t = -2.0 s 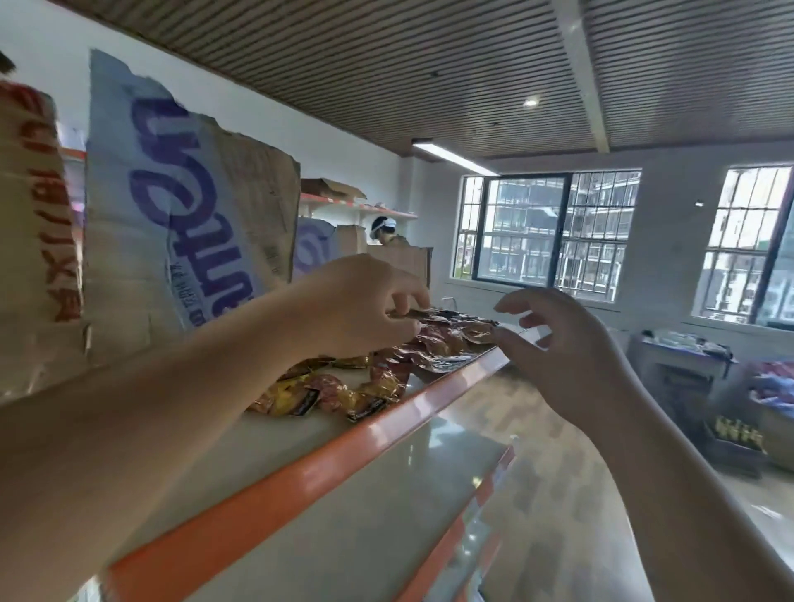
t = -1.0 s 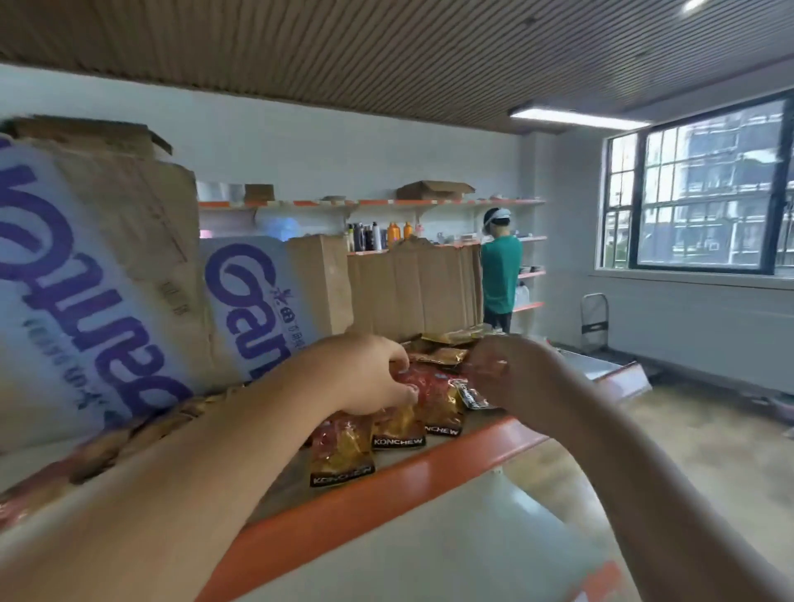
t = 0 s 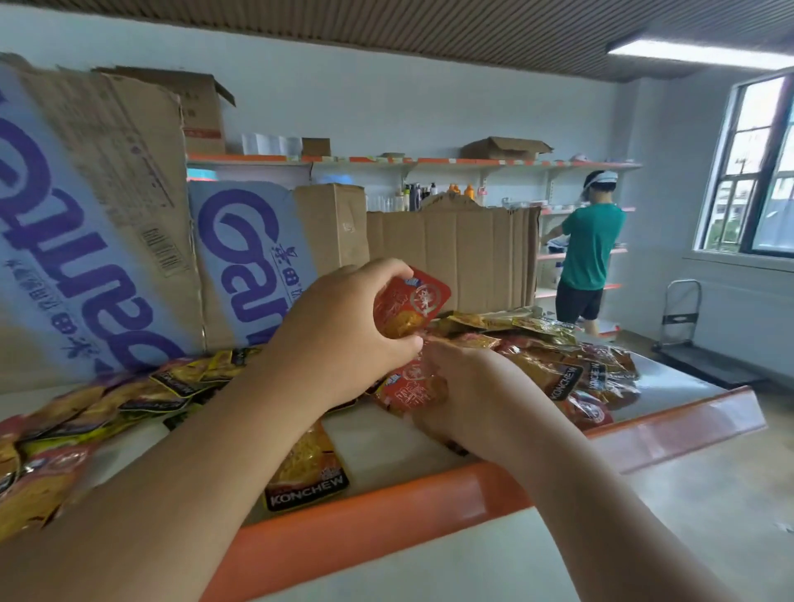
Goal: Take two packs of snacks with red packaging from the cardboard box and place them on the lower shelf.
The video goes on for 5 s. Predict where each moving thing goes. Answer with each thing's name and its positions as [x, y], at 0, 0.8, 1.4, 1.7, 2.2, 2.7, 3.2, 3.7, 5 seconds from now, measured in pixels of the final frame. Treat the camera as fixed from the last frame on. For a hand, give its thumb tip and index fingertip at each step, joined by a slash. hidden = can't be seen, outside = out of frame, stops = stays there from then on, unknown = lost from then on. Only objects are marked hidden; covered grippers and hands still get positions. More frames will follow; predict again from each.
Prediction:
red snack pack: [407, 305] [386, 277] [326, 255] outside hidden hidden hidden outside outside
red snack pack: [416, 391] [426, 284] [412, 284] [172, 266] hidden hidden hidden outside outside
left hand: [426, 342]/[417, 271] [403, 303]/[370, 234] [347, 294]/[298, 224] [16, 351]/outside unknown
right hand: [405, 410]/[419, 372] [415, 298]/[438, 288] [385, 314]/[410, 286] [155, 328]/[198, 284] unknown

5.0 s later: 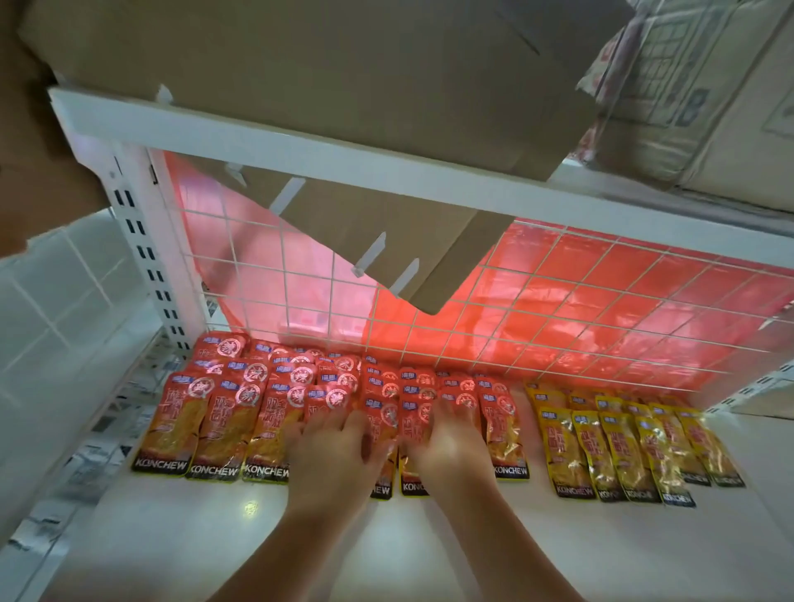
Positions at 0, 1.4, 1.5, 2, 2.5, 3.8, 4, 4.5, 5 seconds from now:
left hand: [391, 441]/[364, 443] [383, 437]/[362, 433] [383, 437]/[362, 433] [383, 435]/[365, 426] [383, 431]/[363, 426] outside unknown
right hand: [399, 433]/[432, 398] [382, 378]/[370, 369] [383, 378]/[370, 370] [429, 415]/[429, 393] [409, 452]/[415, 418] outside unknown

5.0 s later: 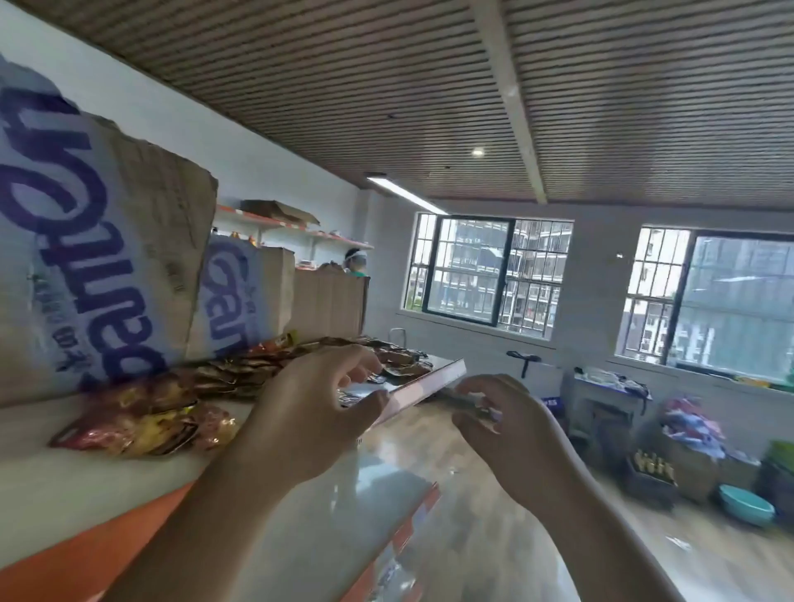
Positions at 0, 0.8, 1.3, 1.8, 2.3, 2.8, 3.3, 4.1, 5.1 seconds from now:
red snack pack: hidden hidden [365, 371] [367, 375] [360, 370] [357, 364] [365, 327] [305, 447] hidden
red snack pack: hidden hidden hidden [404, 328] [392, 343] [389, 345] [413, 317] [397, 369] hidden
left hand: [386, 392]/[381, 365] [425, 325]/[414, 315] [372, 346]/[368, 341] [375, 363]/[365, 362] [374, 380]/[353, 361] [356, 375]/[349, 357] [355, 347]/[357, 324] [314, 505]/[274, 432] unknown
right hand: [452, 419]/[450, 395] [421, 355]/[421, 343] [388, 362]/[378, 350] [389, 348]/[375, 329] [381, 363]/[368, 345] [384, 361]/[369, 343] [397, 337]/[386, 319] [340, 435]/[320, 393] unknown

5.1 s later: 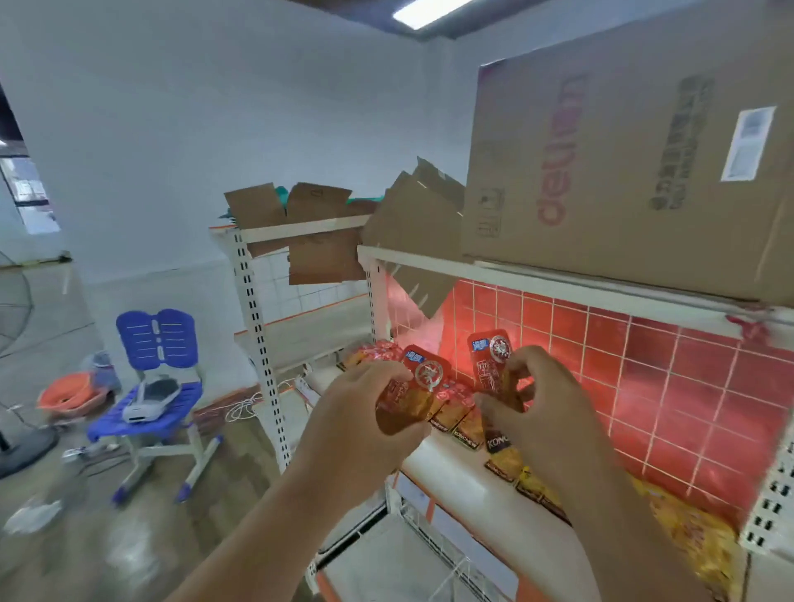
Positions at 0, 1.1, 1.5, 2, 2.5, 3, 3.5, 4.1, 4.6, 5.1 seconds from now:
red snack pack: [411, 390] [447, 401] [445, 413] [446, 413] [441, 404] [428, 396] [428, 396] hidden hidden hidden
red snack pack: [495, 382] [459, 419] [453, 414] [459, 422] [459, 418] [450, 408] [450, 408] hidden hidden hidden
left hand: [430, 431]/[417, 377] [450, 424]/[446, 403] [443, 439]/[446, 409] [442, 441]/[449, 410] [450, 417]/[453, 400] [448, 317]/[461, 312] [483, 267]/[500, 263] outside unknown
right hand: [472, 398]/[502, 376] [450, 421]/[481, 404] [452, 418]/[484, 393] [463, 427]/[486, 410] [467, 417]/[482, 411] [460, 330]/[472, 322] [495, 284]/[515, 269] unknown

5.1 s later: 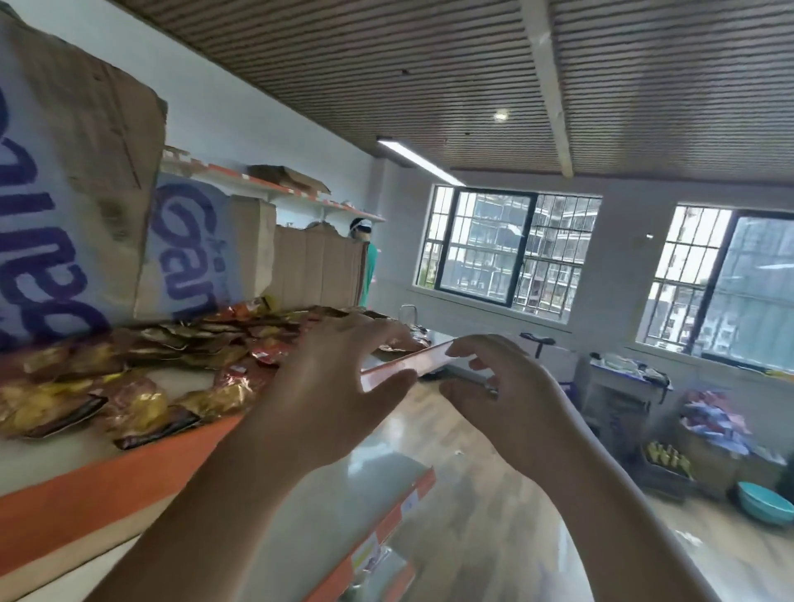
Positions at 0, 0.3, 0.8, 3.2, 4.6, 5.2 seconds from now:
red snack pack: hidden hidden hidden [366, 318] [363, 250] hidden
red snack pack: hidden hidden hidden [382, 320] [384, 250] hidden
left hand: [410, 372]/[410, 328] [430, 320]/[426, 298] [434, 314]/[427, 294] [379, 330]/[355, 313] [368, 294]/[359, 221] unknown
right hand: [438, 389]/[444, 354] [418, 342]/[415, 314] [405, 298]/[405, 282] [387, 327]/[377, 313] [380, 287]/[386, 261] unknown

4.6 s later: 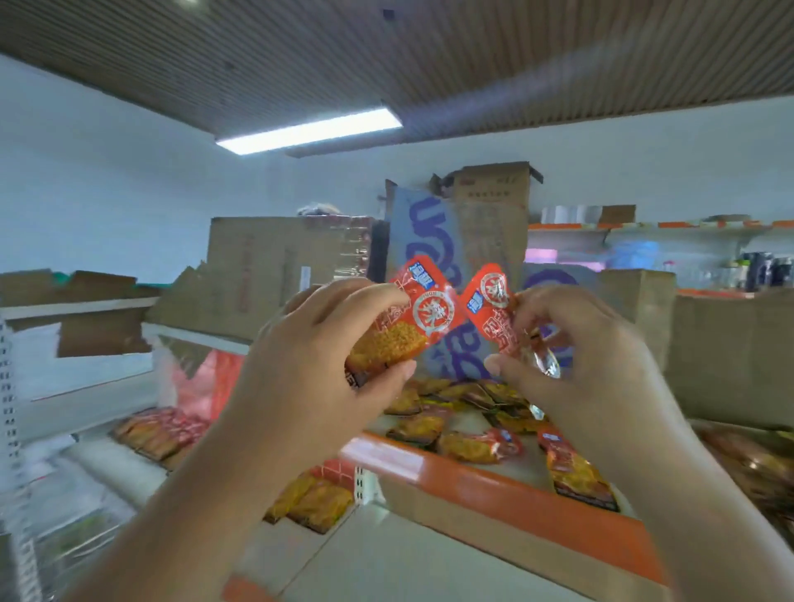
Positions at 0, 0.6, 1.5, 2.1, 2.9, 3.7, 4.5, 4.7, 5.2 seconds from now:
red snack pack: [399, 323] outside [85, 340] [70, 351] [88, 379] [116, 423] [119, 426] [120, 426] [108, 410]
red snack pack: [506, 325] [73, 364] [151, 342] [132, 349] [122, 394] [122, 431] [123, 434] [124, 435] [112, 422]
left hand: [407, 365]/[396, 298] outside [94, 358]/[87, 328] [80, 367]/[78, 344] [97, 391]/[102, 374] [122, 433]/[125, 420] [124, 435]/[126, 427] [124, 435]/[125, 427] [123, 406]/[131, 398]
right hand: [486, 369]/[517, 339] [67, 395]/[105, 375] [139, 354]/[153, 343] [126, 360]/[137, 350] [113, 399]/[140, 388] [118, 429]/[147, 424] [132, 434]/[154, 424] [133, 434]/[154, 426] [135, 412]/[146, 410]

